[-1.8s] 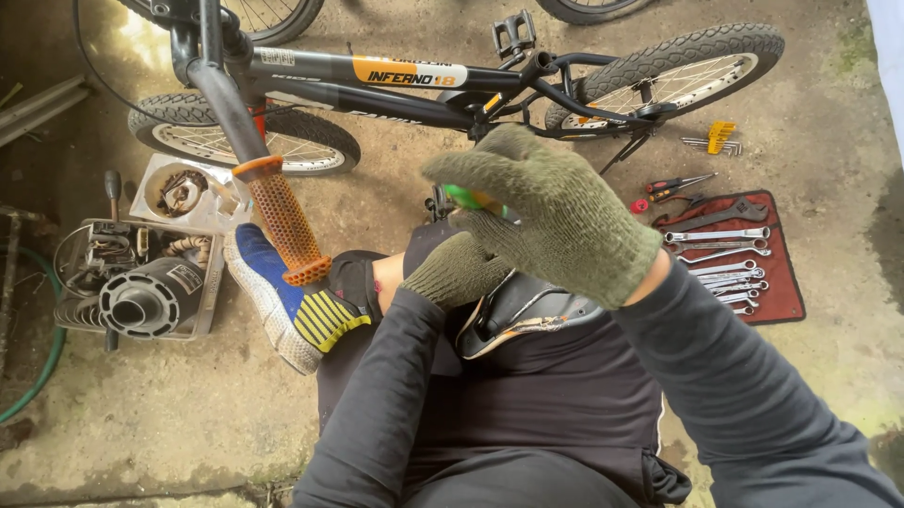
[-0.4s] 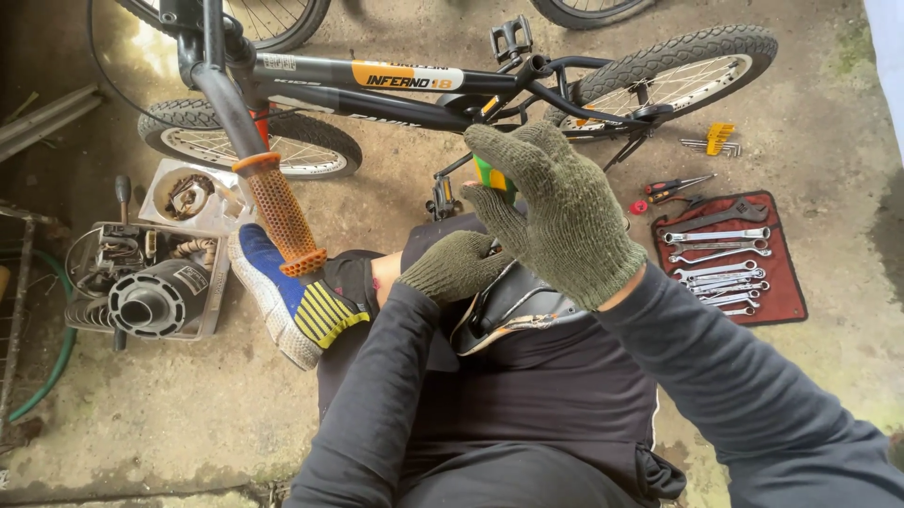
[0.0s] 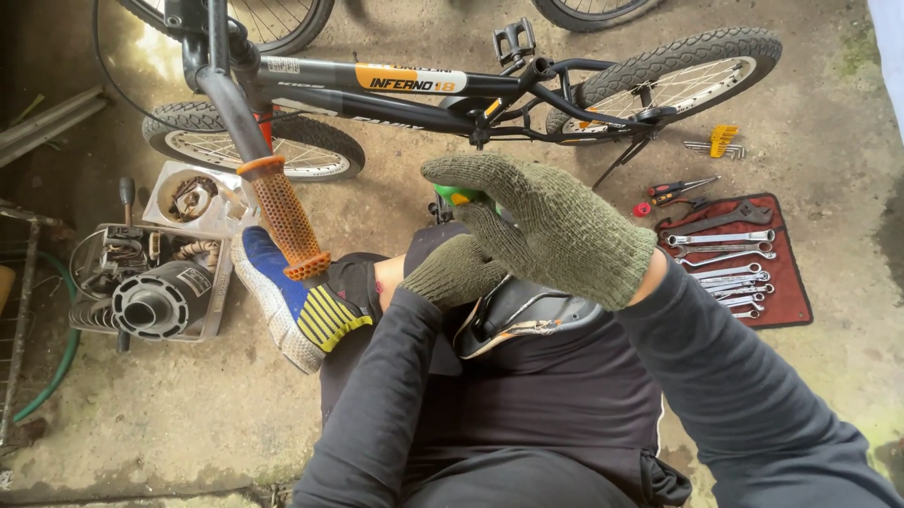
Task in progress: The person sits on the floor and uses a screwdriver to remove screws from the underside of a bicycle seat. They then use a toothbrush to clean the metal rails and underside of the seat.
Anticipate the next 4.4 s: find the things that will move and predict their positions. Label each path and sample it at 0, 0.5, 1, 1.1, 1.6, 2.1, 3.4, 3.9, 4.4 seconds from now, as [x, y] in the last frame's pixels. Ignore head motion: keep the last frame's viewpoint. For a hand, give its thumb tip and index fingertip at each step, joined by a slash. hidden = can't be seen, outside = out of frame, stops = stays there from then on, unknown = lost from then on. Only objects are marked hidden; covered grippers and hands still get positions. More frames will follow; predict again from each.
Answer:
green and yellow screwdriver: [466, 199] [495, 174] [502, 175] [493, 173] [487, 197] [476, 184] [485, 193] [512, 189] [497, 168]
bicycle seat: [525, 313] [531, 302] [534, 294] [530, 299] [528, 311] [526, 312] [524, 303] [527, 304] [504, 274]
left hand: [513, 261]/[501, 252] [514, 265]/[500, 270] [514, 264]/[496, 277] [512, 262]/[498, 268] [517, 263]/[501, 258] [516, 262]/[501, 263] [512, 319]/[489, 275] [506, 331]/[488, 296] [479, 296]/[473, 249]
right hand: [469, 219]/[438, 169] [492, 188]/[476, 131] [487, 192]/[461, 131] [475, 201]/[451, 150] [461, 207]/[446, 158] [476, 196]/[446, 145] [482, 212]/[453, 155] [501, 209]/[486, 141] [482, 185]/[470, 127]

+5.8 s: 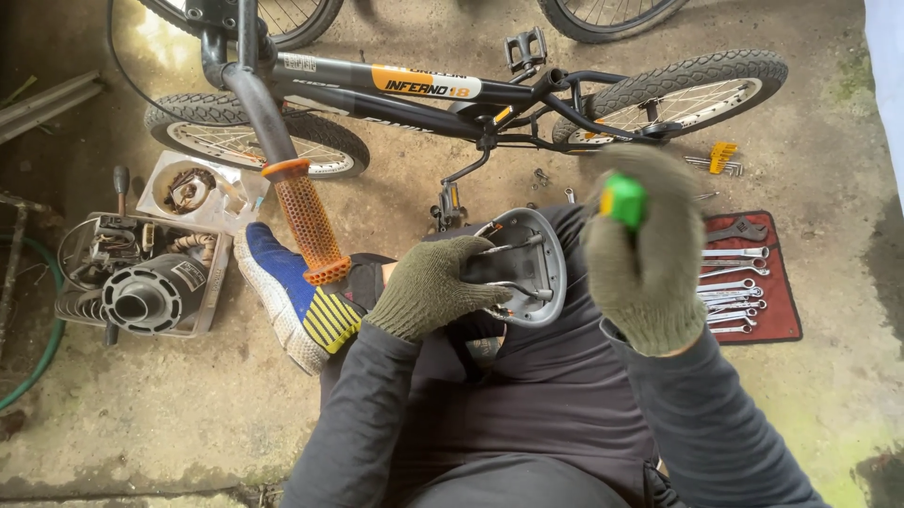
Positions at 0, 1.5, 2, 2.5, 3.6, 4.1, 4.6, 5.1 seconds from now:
green and yellow screwdriver: [620, 203] [531, 264] [587, 275] [610, 220] [582, 220] [562, 218] [560, 209] [546, 214]
bicycle seat: [511, 271] [495, 279] [509, 275] stops
left hand: [504, 300]/[488, 248] [448, 248]/[458, 261] [508, 315]/[492, 254] [514, 315]/[494, 251] [515, 310]/[497, 249] [513, 305]/[496, 252] stops
right hand: [591, 211]/[607, 154] [508, 273]/[514, 239] [590, 227]/[571, 200] [648, 215]/[687, 167] [592, 221]/[625, 183] [548, 216]/[586, 181] [555, 213]/[589, 168] [549, 230]/[569, 174]

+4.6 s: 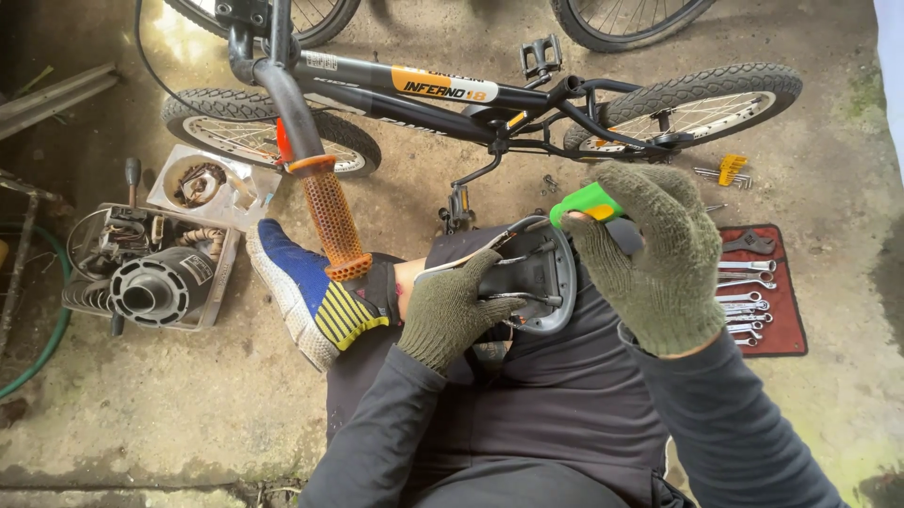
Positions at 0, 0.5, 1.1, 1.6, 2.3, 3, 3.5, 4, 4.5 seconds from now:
green and yellow screwdriver: [572, 212] [559, 216] [542, 212] [545, 206] [553, 198] [561, 189] [546, 192] [554, 189] [583, 194]
right hand: [566, 216]/[603, 173] [562, 232]/[584, 177] [547, 228]/[540, 179] [560, 219]/[526, 149] [556, 208]/[547, 138] [548, 202]/[567, 139] [530, 207]/[537, 153] [531, 210]/[527, 152] [543, 188]/[570, 147]

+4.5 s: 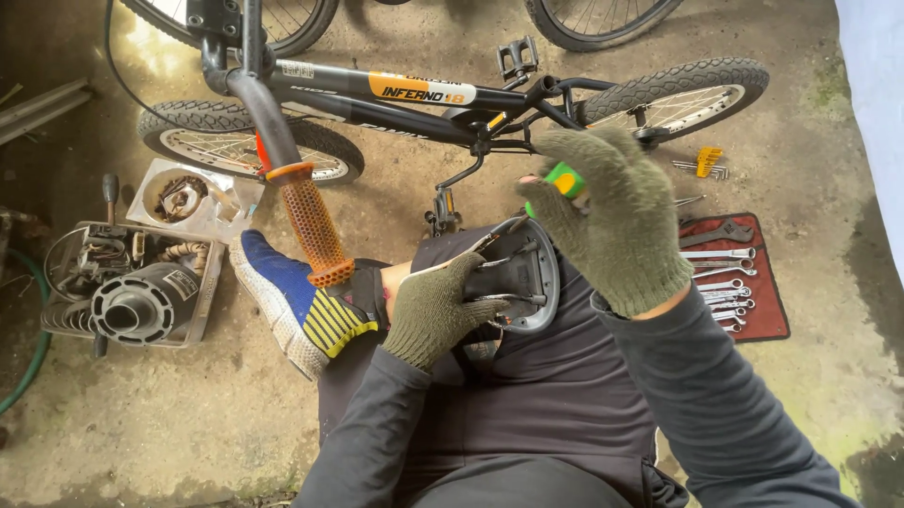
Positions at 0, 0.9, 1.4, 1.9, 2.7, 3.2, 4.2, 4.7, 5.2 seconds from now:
green and yellow screwdriver: [557, 189] [529, 184] [529, 181] [533, 173] [551, 163] [544, 202] [530, 191] [526, 190] [546, 177]
right hand: [518, 184]/[541, 143] [529, 202]/[510, 117] [515, 194]/[512, 122] [520, 195]/[532, 117] [531, 176]/[555, 85] [514, 207]/[542, 161] [526, 205]/[503, 133] [528, 215]/[509, 139] [529, 192]/[548, 124]

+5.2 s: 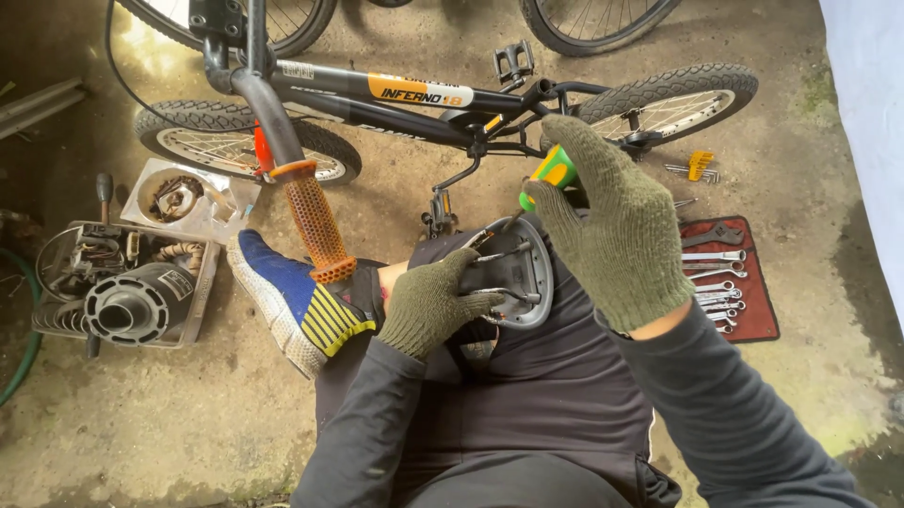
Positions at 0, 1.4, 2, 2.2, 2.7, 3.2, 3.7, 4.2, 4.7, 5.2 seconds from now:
green and yellow screwdriver: [545, 178] hidden [515, 209] [515, 207] [513, 201] [530, 183] [517, 184] [503, 185] [497, 196] [500, 204]
right hand: [528, 193]/[548, 126] [530, 222]/[543, 215] [566, 208]/[527, 185] [551, 218]/[515, 212] [523, 204]/[542, 194] [535, 189]/[540, 171] [523, 183]/[508, 179] [510, 176]/[509, 171] [480, 151]/[470, 149] [423, 136]/[408, 120]

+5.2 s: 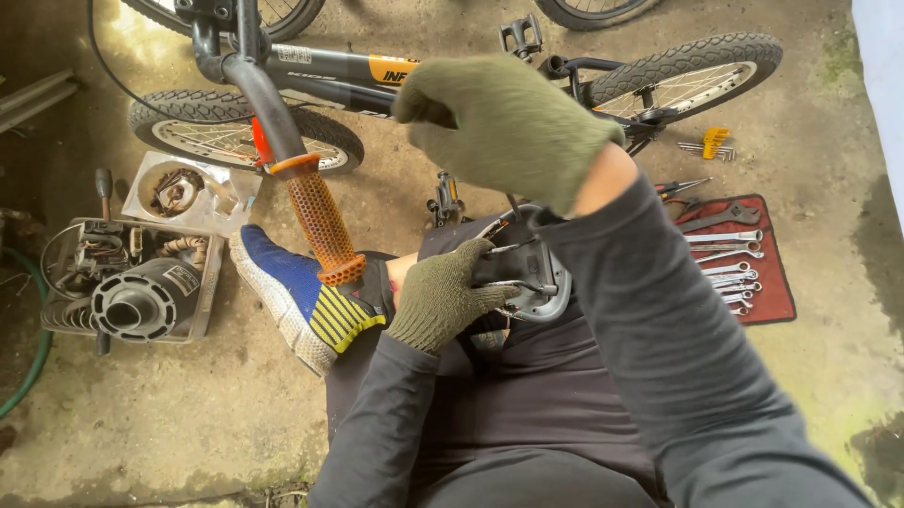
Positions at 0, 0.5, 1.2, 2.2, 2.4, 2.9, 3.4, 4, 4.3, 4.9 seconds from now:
green and yellow screwdriver: [514, 206] [560, 176] [598, 250] [592, 302] [592, 316] [597, 334] [603, 343] [538, 289] [532, 286] [513, 304]
bicycle seat: [516, 268] [518, 272] [519, 271] [521, 291] [516, 303] [513, 284] [510, 261] [476, 265] [480, 268] [478, 260]
left hand: [512, 298]/[489, 246] [512, 305]/[488, 257] [517, 302]/[496, 259] [504, 316]/[489, 259] [516, 346]/[490, 289] [519, 326]/[477, 286] [505, 299]/[475, 272] [378, 228]/[406, 233] [375, 231]/[404, 235] [383, 242]/[411, 243]
right hand: [432, 136]/[415, 119] [558, 93]/[558, 87] [556, 255]/[575, 222] [546, 310]/[555, 265] [553, 323]/[556, 277] [546, 341]/[561, 277] [541, 286]/[548, 271] [506, 236]/[512, 248] [507, 245]/[516, 252] [504, 264]/[513, 274]

